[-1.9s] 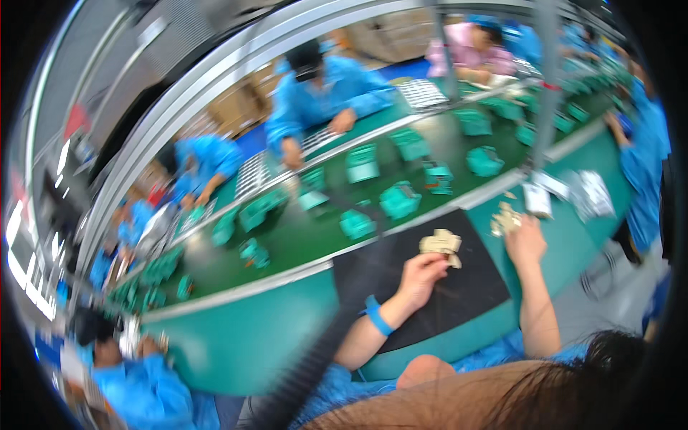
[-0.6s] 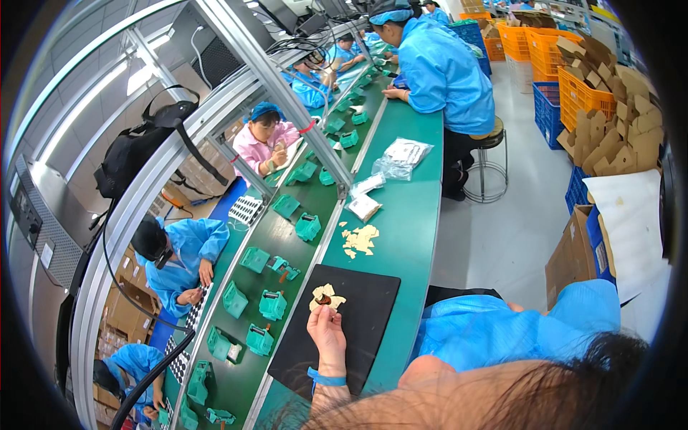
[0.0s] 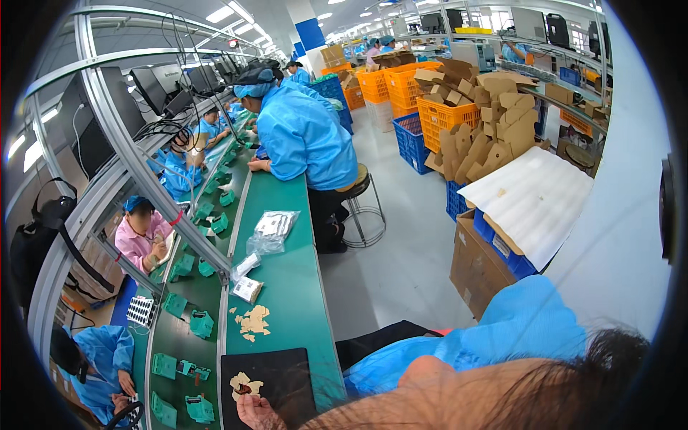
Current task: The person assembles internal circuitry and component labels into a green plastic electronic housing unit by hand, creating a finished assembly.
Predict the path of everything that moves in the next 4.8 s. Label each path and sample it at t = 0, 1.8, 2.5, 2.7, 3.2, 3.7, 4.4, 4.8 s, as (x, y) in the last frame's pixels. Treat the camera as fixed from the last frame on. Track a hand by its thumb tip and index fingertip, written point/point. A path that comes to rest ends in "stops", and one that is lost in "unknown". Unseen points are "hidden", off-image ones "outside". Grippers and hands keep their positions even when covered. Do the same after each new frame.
green plastic housing with orange ribbon cable: (219, 224) (226, 229) (279, 390) (265, 395) (267, 388) stops
small black adhesive label: (244, 389) hidden (278, 409) (283, 402) (274, 383) (266, 364) (272, 367) (273, 366)
left hand: (247, 395)/(245, 390) (274, 415)/(275, 412) (273, 406)/(244, 407) (273, 402)/(245, 403) (294, 394)/(272, 385) stops
right hand: (463, 283)/(464, 277) (233, 228)/(229, 221) (265, 382)/(250, 378) (269, 397)/(258, 398) (263, 367)/(260, 364) (267, 372)/(263, 368) (271, 373)/(270, 370) (272, 373)/(271, 370)

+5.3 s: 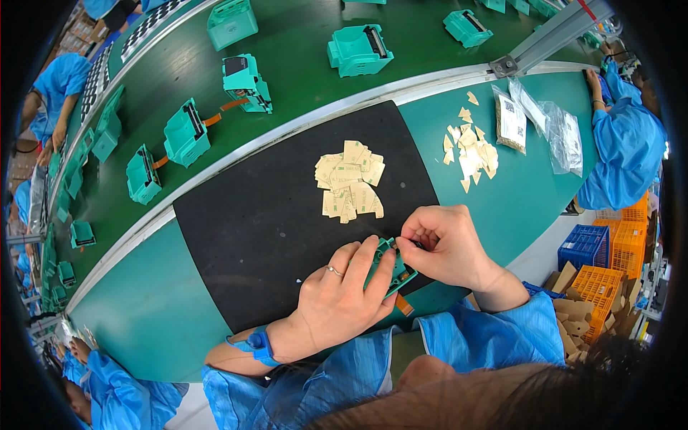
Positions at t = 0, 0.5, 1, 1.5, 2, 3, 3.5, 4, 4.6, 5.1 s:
green plastic housing with orange ribbon cable: (391, 267) (393, 264) (393, 263) (393, 262) (391, 262) (375, 269) (376, 265) (375, 262) (379, 259) (381, 262)
small black adhesive label: (419, 244) (420, 242) (421, 240) (420, 239) (418, 253) (410, 291) (410, 282) (409, 276) hidden hidden
left hand: (386, 289)/(387, 252) (387, 287)/(386, 252) (387, 284)/(386, 249) (384, 285)/(390, 247) (381, 285)/(384, 247) (375, 285)/(371, 297) (378, 282)/(370, 290) (376, 280)/(369, 286) (371, 276)/(373, 279) (375, 272)/(387, 274)
right hand: (405, 245)/(411, 242) (405, 243)/(411, 240) (406, 240)/(412, 237) (405, 240)/(410, 237) (399, 233)/(405, 234) (421, 287)/(440, 277) (421, 276)/(441, 267) (418, 268)/(438, 263) (404, 267)/(421, 255) (380, 294)/(380, 219)

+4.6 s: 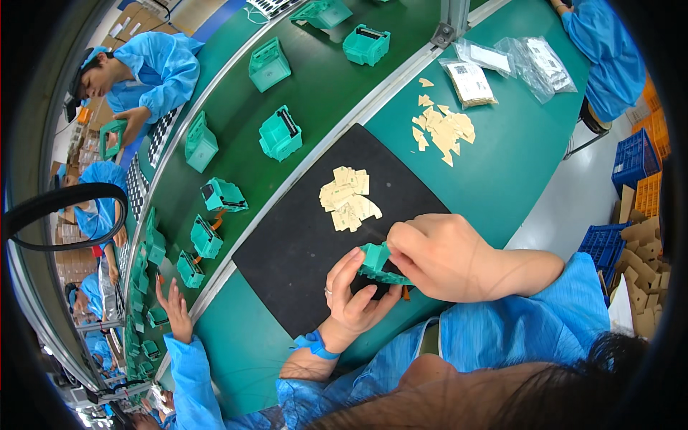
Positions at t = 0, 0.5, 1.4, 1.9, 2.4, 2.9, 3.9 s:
green plastic housing with orange ribbon cable: (380, 266) (388, 267) (373, 4) (409, 14) (407, 25) stops
left hand: (394, 282)/(374, 284) (395, 278)/(387, 276) (385, 249)/(360, 224) (386, 244)/(368, 223) (365, 237)/(364, 221) (377, 231)/(372, 217) (377, 225)/(377, 215)
right hand: (395, 266)/(405, 251) (392, 296)/(375, 231) (378, 16)/outside (415, 11)/outside (533, 207)/(542, 199) (501, 267)/(499, 262) (513, 302)/(515, 298)

